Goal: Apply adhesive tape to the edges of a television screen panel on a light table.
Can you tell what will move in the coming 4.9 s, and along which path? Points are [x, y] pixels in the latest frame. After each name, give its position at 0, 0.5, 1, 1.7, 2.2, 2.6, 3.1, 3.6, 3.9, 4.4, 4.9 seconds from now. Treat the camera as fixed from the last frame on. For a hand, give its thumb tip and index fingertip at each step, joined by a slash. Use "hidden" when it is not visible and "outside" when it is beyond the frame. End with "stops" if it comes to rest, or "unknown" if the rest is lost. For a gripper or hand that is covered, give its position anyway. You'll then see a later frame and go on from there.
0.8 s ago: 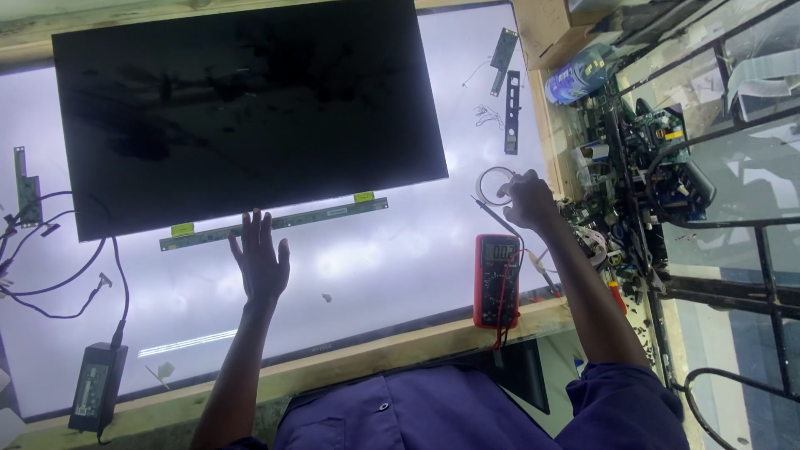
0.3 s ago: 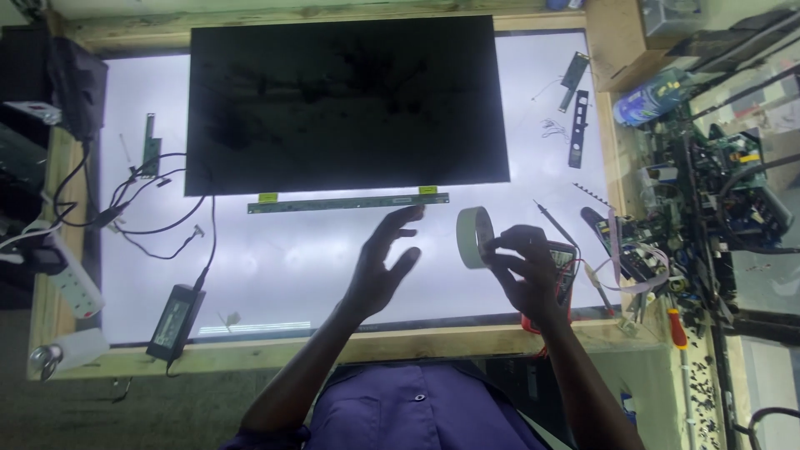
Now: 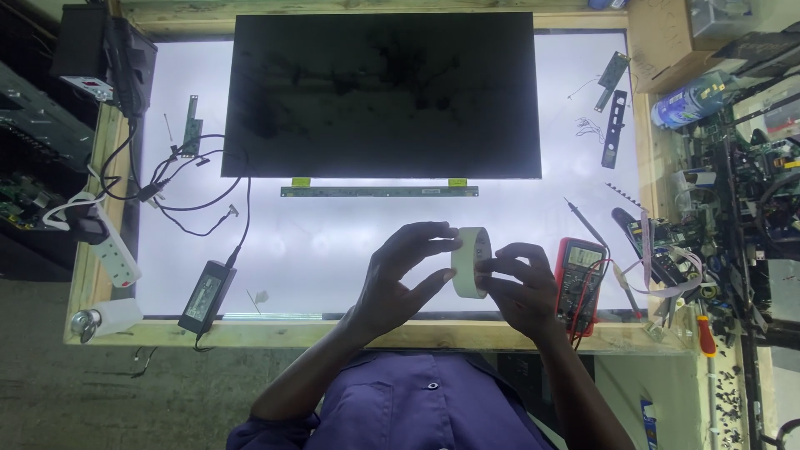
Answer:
roll of masking tape: [471, 262] [459, 258] [465, 259] [472, 267] [531, 232] [566, 212] [600, 192] stops
left hand: [453, 270]/[457, 245] [419, 262]/[420, 260] [412, 268]/[410, 278] [422, 262]/[418, 260] unknown
right hand: [481, 278]/[478, 283] [480, 280]/[470, 282] [471, 293]/[476, 284] [469, 306]/[479, 307] unknown

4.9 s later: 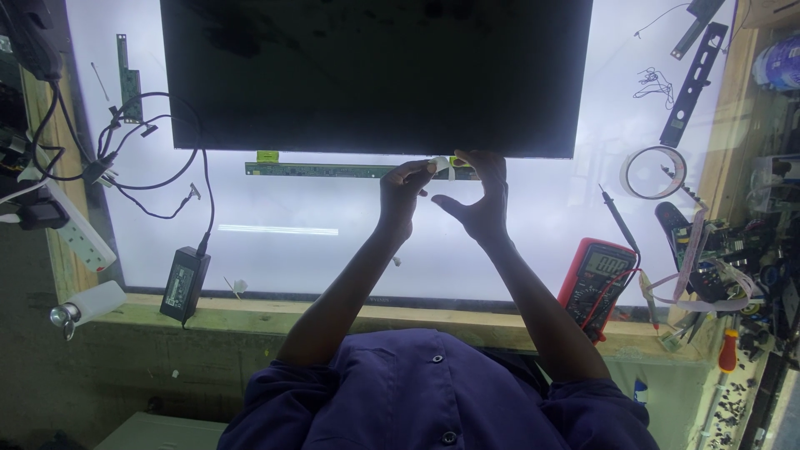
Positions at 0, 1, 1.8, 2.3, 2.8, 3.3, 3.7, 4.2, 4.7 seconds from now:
short strip of masking tape: [444, 165] [470, 153] [446, 165] [445, 164] [445, 162] [443, 157] stops
left hand: [435, 163]/[435, 163] [436, 189]/[437, 174] [434, 190]/[441, 180] stops
right hand: [434, 194]/[456, 157] [466, 153]/[478, 153] [446, 164]/[452, 157] [449, 165]/[454, 155] [446, 163]/[451, 145] [447, 138]/[458, 132] [444, 140]/[460, 123] [441, 136]/[460, 111] [448, 142]/[463, 116]

